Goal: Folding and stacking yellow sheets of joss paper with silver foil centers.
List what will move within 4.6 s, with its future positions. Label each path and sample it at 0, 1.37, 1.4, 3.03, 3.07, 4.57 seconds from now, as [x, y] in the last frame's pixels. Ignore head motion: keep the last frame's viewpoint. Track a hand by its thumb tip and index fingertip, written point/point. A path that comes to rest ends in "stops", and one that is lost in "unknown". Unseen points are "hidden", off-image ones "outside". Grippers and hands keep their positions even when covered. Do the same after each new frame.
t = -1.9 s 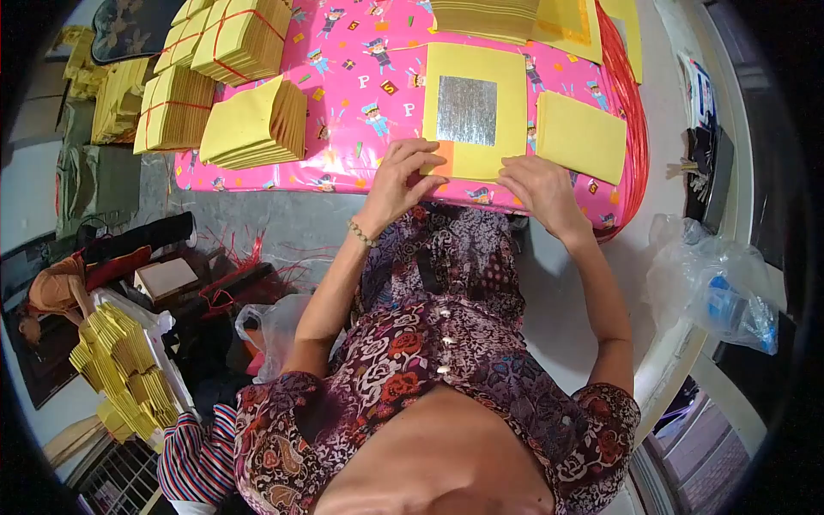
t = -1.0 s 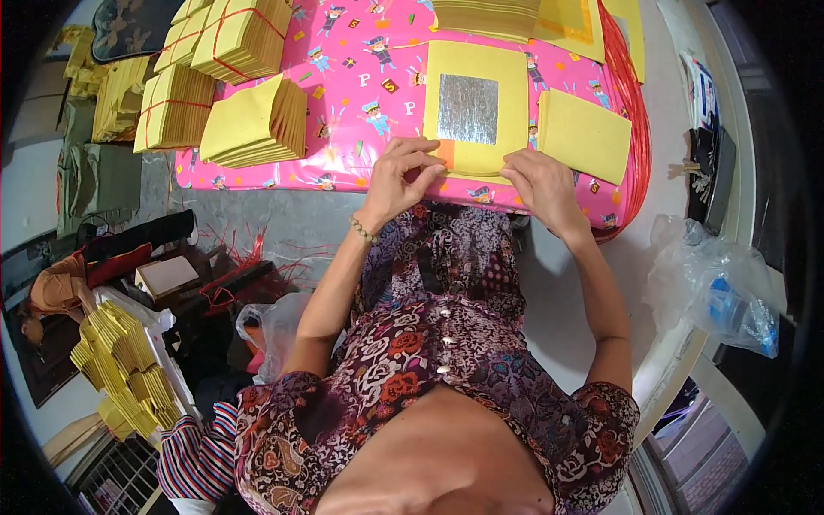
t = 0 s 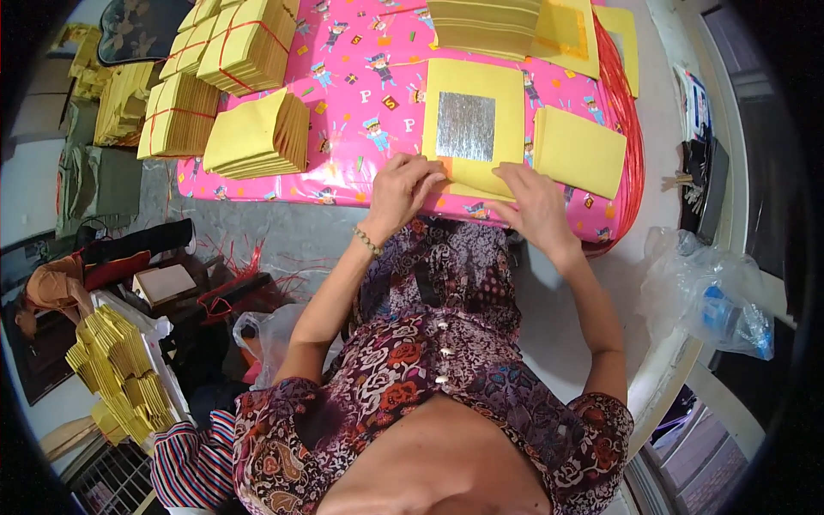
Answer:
yellow joss paper sheet with silver foil: [474, 125] [476, 91] [476, 91] [474, 93] [476, 93] [474, 86]
left hand: [438, 177]/[437, 171] [498, 151]/[489, 101] [498, 151]/[489, 101] [493, 153]/[493, 112] [492, 152]/[493, 111] [434, 94]/[414, 77]
right hand: [496, 193]/[504, 179] [482, 66]/[479, 61] [481, 66]/[478, 61] [503, 149]/[505, 112] [501, 150]/[505, 113] [500, 123]/[497, 101]

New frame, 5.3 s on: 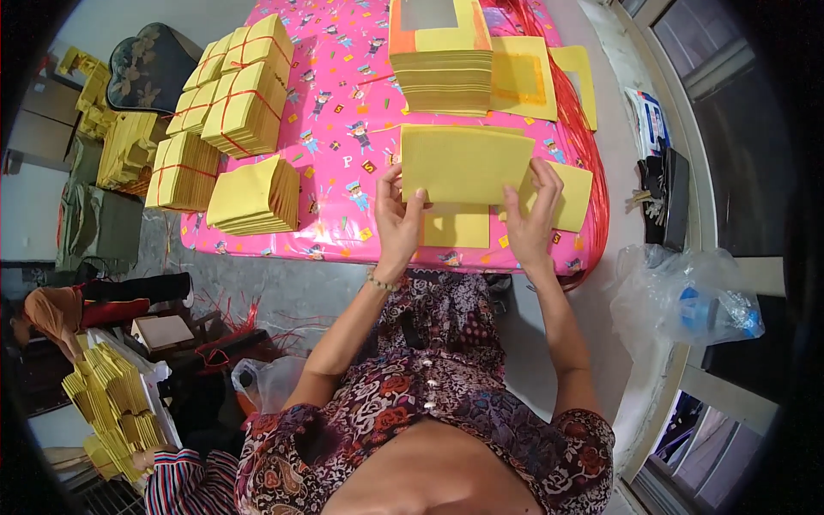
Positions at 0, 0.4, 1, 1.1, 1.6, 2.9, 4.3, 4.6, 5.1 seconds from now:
yellow joss paper sheet with silver foil: [466, 165] [538, 184] [539, 190] [538, 190] [535, 191] [549, 187] stops
yellow joss paper sheet with silver foil: [451, 219] [451, 219] [451, 219] [451, 219] [451, 219] [431, 185] [422, 160] [433, 142] [435, 143]
left hand: [423, 189]/[405, 161] [502, 197]/[489, 172] [513, 201]/[496, 180] [512, 202]/[496, 180] [510, 201]/[494, 173] [414, 245]/[412, 230] [419, 213]/[410, 185] [453, 206]/[453, 168] [466, 204]/[459, 159]
right hand: [512, 186]/[535, 161] [571, 197]/[582, 181] [568, 200]/[580, 188] [567, 200]/[579, 188] [563, 201]/[578, 187] [466, 245]/[468, 231] [471, 179]/[473, 170] [466, 130]/[471, 121] [455, 128]/[455, 120]

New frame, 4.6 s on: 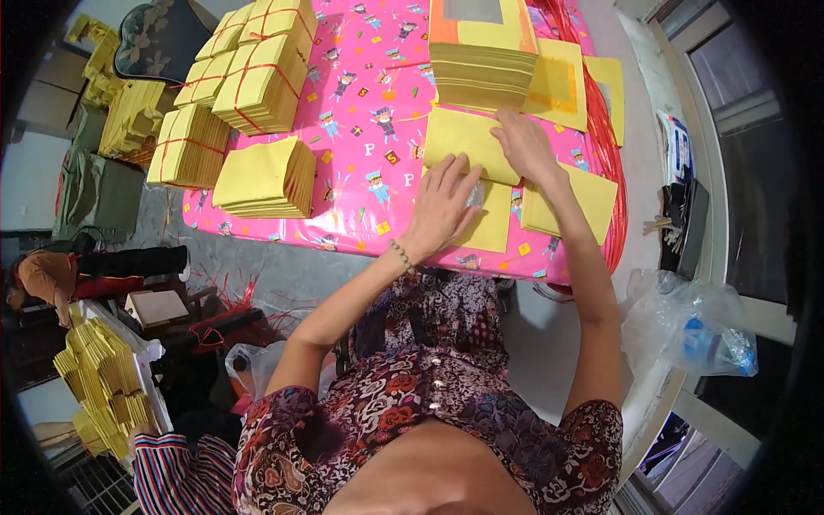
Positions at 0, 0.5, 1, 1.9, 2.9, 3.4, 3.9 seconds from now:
left hand: [474, 207]/[480, 169] [487, 206]/[485, 160] [487, 204]/[483, 161] [493, 210]/[483, 166] [485, 212]/[477, 173] [477, 208]/[480, 165] [459, 201]/[461, 161]
right hand: [494, 131]/[500, 122] [481, 126]/[482, 118] [468, 124]/[467, 116] [470, 131]/[469, 115] [474, 153]/[474, 125] [483, 206]/[487, 173] [475, 205]/[488, 170]

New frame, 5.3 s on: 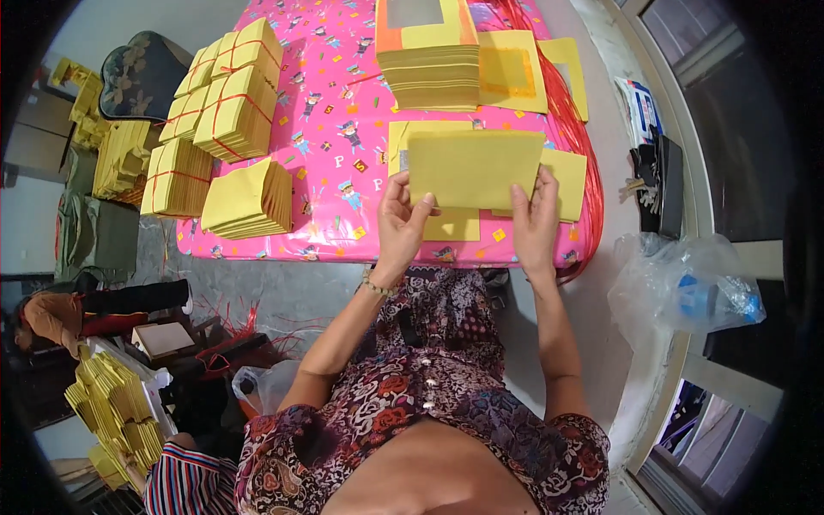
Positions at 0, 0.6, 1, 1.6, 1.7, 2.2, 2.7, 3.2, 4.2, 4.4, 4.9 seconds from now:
yellow joss paper sheet with silver foil: [474, 169] [532, 181] [528, 181] [532, 177] [534, 175] [541, 176] stops
yellow joss paper sheet with silver foil: [444, 216] [444, 216] [444, 216] [444, 216] [444, 216] [423, 183] [418, 182] [418, 183] [413, 186] [411, 182] [409, 178]
left hand: [429, 192]/[418, 168] [509, 189]/[492, 178] [507, 191]/[489, 181] [491, 197]/[478, 170] [470, 212]/[463, 186] [419, 241]/[419, 214] [416, 229]/[415, 223] [415, 227]/[415, 222] [413, 226]/[413, 215] [413, 232]/[412, 212] [415, 229]/[415, 206]
right hand: [516, 184]/[532, 161] [565, 192]/[574, 183] [560, 191]/[572, 182] [569, 187]/[575, 173] [565, 187]/[567, 174] [471, 241]/[467, 219] [472, 234]/[474, 225] [472, 228]/[474, 217] [468, 237]/[466, 219] [465, 224]/[470, 219] [465, 215]/[474, 214]

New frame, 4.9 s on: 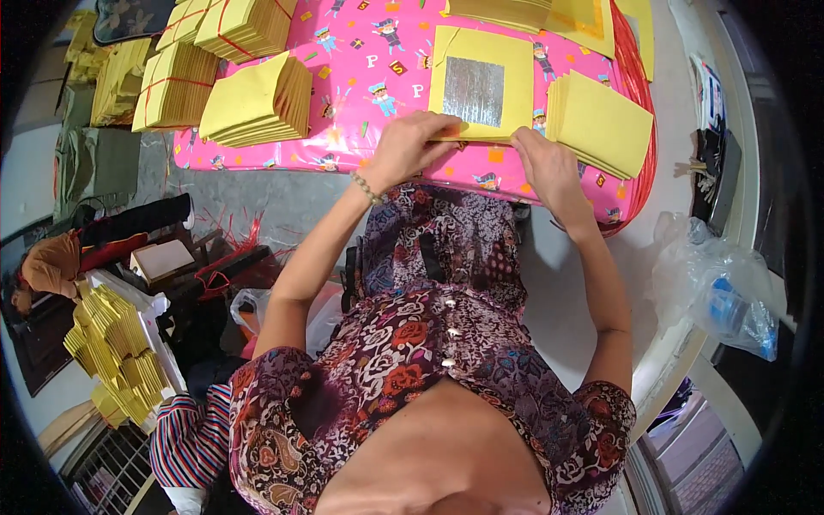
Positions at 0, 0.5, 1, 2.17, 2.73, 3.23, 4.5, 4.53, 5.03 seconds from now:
yellow joss paper sheet with silver foil: [480, 86] [479, 103] [487, 123] [479, 120] [474, 121] [475, 122] stops
left hand: [455, 149]/[458, 123] [455, 157]/[466, 138] [468, 122]/[462, 85] unknown
right hand: [515, 144]/[524, 145] [520, 163]/[522, 156] [517, 115]/[523, 114] [479, 90]/[486, 83] [470, 96]/[477, 79] [480, 109]/[485, 90] unknown

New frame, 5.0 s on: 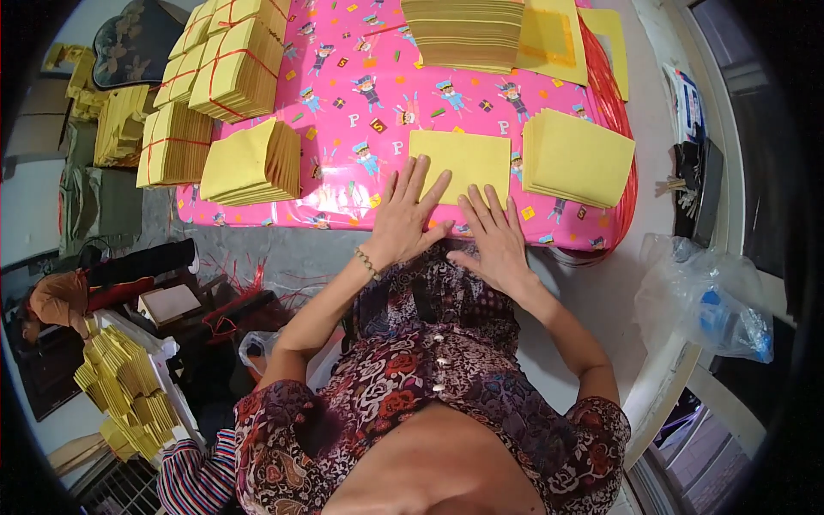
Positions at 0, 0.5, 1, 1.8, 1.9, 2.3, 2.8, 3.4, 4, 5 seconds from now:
yellow joss paper sheet with silver foil: [460, 167] [459, 157] [454, 153] [489, 83] [508, 71] [570, 96] [560, 145] [562, 155] [563, 150] [568, 163]
left hand: [450, 222]/[447, 172] [420, 170]/[404, 146] [414, 161]/[396, 137] [405, 62]/[407, 64] [425, 50]/[437, 58] [529, 106]/[490, 56] [538, 152]/[527, 122] [541, 163]/[523, 123] [509, 128]/[487, 108] [404, 15]/[425, 38]
right hand: [452, 253]/[464, 197] [487, 202]/[487, 178] [480, 198]/[486, 181] [556, 107]/[560, 96] [578, 107]/[584, 94] [616, 159]/[630, 140] [599, 176]/[612, 160] [597, 187]/[606, 173] [613, 156]/[614, 139] [507, 68]/[496, 66]

